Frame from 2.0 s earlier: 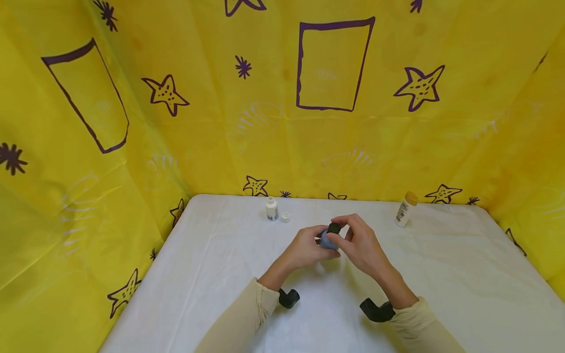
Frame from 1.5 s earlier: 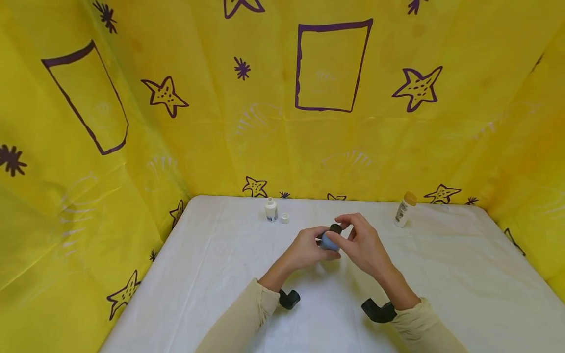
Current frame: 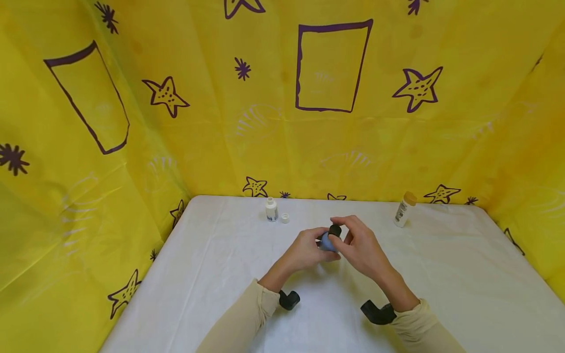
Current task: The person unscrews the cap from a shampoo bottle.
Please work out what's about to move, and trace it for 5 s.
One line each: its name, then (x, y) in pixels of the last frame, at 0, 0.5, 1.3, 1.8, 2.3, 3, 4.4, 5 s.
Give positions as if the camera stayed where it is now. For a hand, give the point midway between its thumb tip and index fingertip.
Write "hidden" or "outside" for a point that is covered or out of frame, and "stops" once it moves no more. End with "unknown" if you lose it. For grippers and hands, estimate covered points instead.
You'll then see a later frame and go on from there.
blue bottle: (328, 242) (331, 244) (330, 247) (329, 243) (320, 224) (311, 204) (305, 204) (306, 204)
black bottle cap: (335, 230) (337, 231) (337, 234) (338, 230) (339, 221) (336, 207) (323, 209) (322, 211)
left hand: (337, 249) (339, 252) (338, 254) (336, 249) (324, 228) (312, 206) (303, 206) (305, 202)
right hand: (328, 231) (329, 233) (327, 236) (328, 231) (333, 222) (330, 207) (318, 212) (324, 209)

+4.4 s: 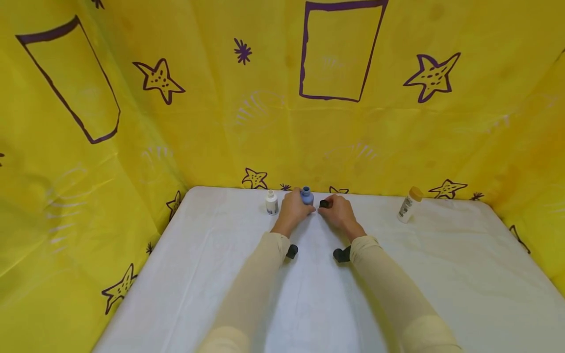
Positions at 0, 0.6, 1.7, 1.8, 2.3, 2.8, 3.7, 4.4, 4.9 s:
tall white shampoo bottle: (407, 209) (407, 209) (407, 209) (407, 209) (407, 209) (407, 209) (408, 205) (404, 207) (389, 204)
golden yellow shampoo cap: (416, 193) (416, 193) (416, 193) (416, 193) (416, 193) (416, 193) (416, 194) (413, 195) (395, 192)
left hand: (305, 201) (307, 197) (355, 191) (362, 193) (388, 200) (397, 201) (418, 207) (408, 209) (396, 207)
right hand: (320, 206) (326, 204) (376, 190) (381, 190) (404, 189) (415, 189) (415, 195) (408, 198) (392, 191)

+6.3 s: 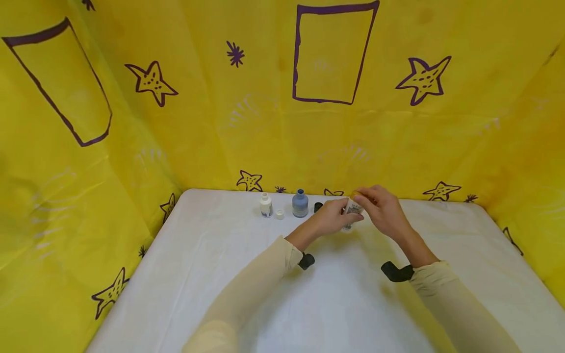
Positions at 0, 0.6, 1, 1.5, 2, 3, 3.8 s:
tall white shampoo bottle: (351, 214) (343, 229) (341, 235) (338, 237) (336, 238) (328, 235) (323, 235)
golden yellow shampoo cap: (357, 195) (347, 207) (345, 211) (341, 214) (339, 218) (338, 217) (331, 220)
left hand: (360, 214) (351, 229) (349, 234) (345, 236) (343, 238) (338, 236) (331, 239)
right hand: (354, 197) (345, 210) (341, 214) (339, 217) (337, 220) (332, 217) (323, 221)

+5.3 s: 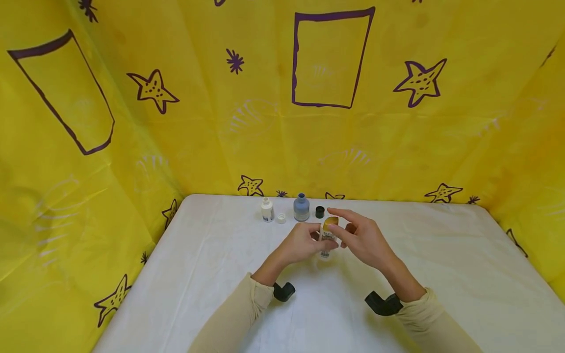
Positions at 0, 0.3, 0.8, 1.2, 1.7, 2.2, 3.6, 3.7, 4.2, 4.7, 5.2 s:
right hand: (326, 221) (329, 221) (328, 221) (327, 224) (327, 228) (324, 230) (327, 227) (327, 229) stops

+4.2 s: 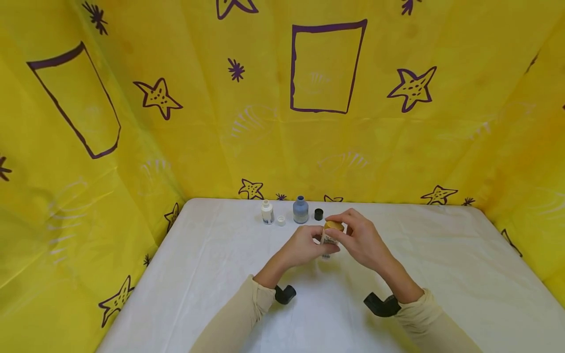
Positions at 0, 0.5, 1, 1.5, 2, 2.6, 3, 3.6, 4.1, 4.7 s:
tall white shampoo bottle: (328, 243) (329, 244) (329, 245) (328, 245) (329, 244) (328, 242) (325, 235) (307, 219) (305, 223) (302, 223)
golden yellow shampoo cap: (335, 227) (336, 226) (337, 228) (335, 227) (336, 228) (331, 226) (336, 217) (343, 210) (335, 221) (322, 227)
left hand: (335, 248) (338, 246) (338, 248) (337, 248) (337, 249) (333, 249) (331, 241) (313, 219) (309, 224) (307, 224)
right hand: (324, 229) (329, 228) (328, 231) (326, 225) (326, 229) (324, 228) (330, 218) (338, 212) (331, 220) (321, 229)

